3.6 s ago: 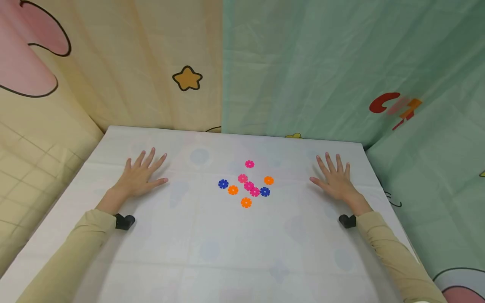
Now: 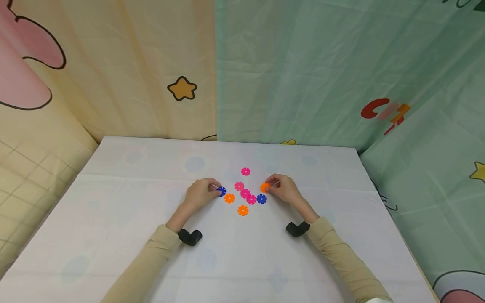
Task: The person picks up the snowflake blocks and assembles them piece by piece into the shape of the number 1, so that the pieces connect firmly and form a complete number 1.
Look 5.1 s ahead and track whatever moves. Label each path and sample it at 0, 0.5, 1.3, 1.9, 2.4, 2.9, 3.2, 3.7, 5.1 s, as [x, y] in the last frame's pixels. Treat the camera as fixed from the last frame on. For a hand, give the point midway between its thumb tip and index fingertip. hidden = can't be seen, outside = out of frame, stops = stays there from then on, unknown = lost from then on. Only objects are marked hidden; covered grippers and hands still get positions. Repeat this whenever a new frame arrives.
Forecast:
blue snowflake block: [221, 191] [223, 190] [233, 182] [238, 182] [239, 181] [238, 181] [239, 180] [238, 182] [222, 186]
orange snowflake block: [264, 187] [262, 185] [249, 178] [247, 180] [246, 180] [244, 179] [245, 177] [243, 178] [227, 180]
left hand: [218, 191] [220, 189] [232, 180] [236, 181] [236, 180] [236, 180] [236, 179] [239, 182] [226, 182]
right hand: [265, 188] [262, 185] [249, 177] [247, 180] [247, 181] [245, 181] [245, 179] [244, 177] [259, 196]

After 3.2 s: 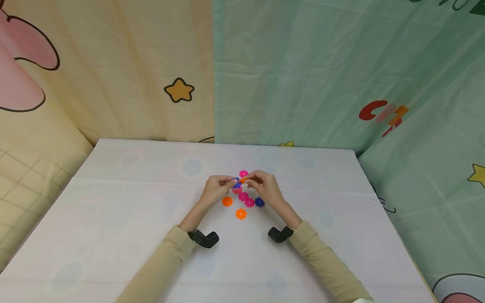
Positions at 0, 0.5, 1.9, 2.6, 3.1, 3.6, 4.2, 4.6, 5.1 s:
blue snowflake block: [236, 183] [235, 185] [220, 189] [221, 191] [224, 193] [227, 192] [229, 191] [227, 190] [228, 187]
orange snowflake block: [243, 180] [241, 181] [224, 182] [227, 184] [229, 185] [232, 185] [235, 187] stops
blue snowflake block: [259, 202] [259, 202] [259, 202] [261, 200] [258, 197] [252, 185] [245, 179] stops
left hand: [234, 182] [237, 184] [223, 185] [223, 188] [226, 188] [229, 189] [233, 190] stops
right hand: [243, 182] [242, 179] [257, 199] [257, 203] [256, 197] [250, 184] [245, 177] stops

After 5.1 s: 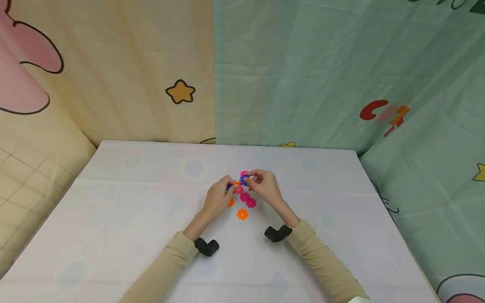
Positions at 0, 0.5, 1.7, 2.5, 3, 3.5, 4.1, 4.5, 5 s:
orange snowflake block: [236, 183] [237, 183] [230, 187] [222, 185] [223, 186] [223, 188] [225, 190] stops
blue snowflake block: [245, 180] [243, 181] [238, 182] [228, 179] [228, 180] [227, 180] [230, 181] [231, 183] [234, 185]
orange snowflake block: [242, 214] [242, 214] [242, 214] [242, 214] [242, 214] [243, 213] [245, 198] [245, 190] [244, 181]
left hand: [235, 187] [235, 187] [234, 187] [225, 184] [225, 183] [224, 183] [226, 185] [228, 187] [231, 190]
right hand: [243, 179] [242, 179] [244, 181] [241, 205] [240, 214] [243, 215] [243, 198] [243, 188] [243, 179]

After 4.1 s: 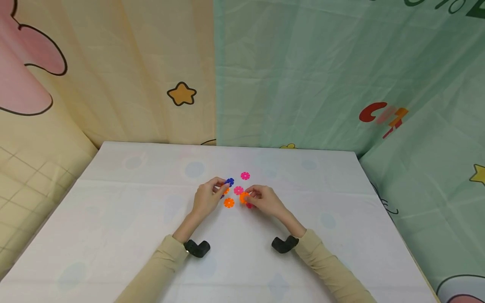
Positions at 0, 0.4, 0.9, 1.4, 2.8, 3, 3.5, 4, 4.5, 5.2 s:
blue snowflake block: [230, 182] [230, 183] [234, 185] [235, 186] [235, 183] [234, 183] [232, 184] [228, 184] [221, 182] [215, 181]
orange snowflake block: [245, 199] [244, 190] [244, 181] [242, 180] [242, 178] [240, 180] [239, 181] [235, 181] [228, 178] [223, 178]
right hand: [243, 198] [242, 188] [242, 179] [242, 179] [241, 179] [241, 178] [241, 178] [238, 179] [236, 187] [227, 200]

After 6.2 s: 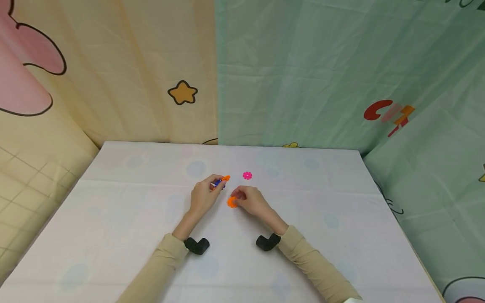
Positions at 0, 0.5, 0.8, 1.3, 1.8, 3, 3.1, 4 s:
blue snowflake block: [217, 183] [222, 186] [227, 188] [229, 189] [229, 190] [231, 192] stops
orange snowflake block: [226, 178] [229, 180] [231, 182] [235, 183] [235, 183] [236, 187] stops
orange snowflake block: [232, 202] [239, 189] [243, 181] [243, 178] [242, 179] [244, 183] stops
left hand: [223, 181] [225, 183] [229, 185] [231, 186] [232, 187] stops
right hand: [231, 200] [239, 188] [242, 180] [242, 176] [242, 177] [244, 182] stops

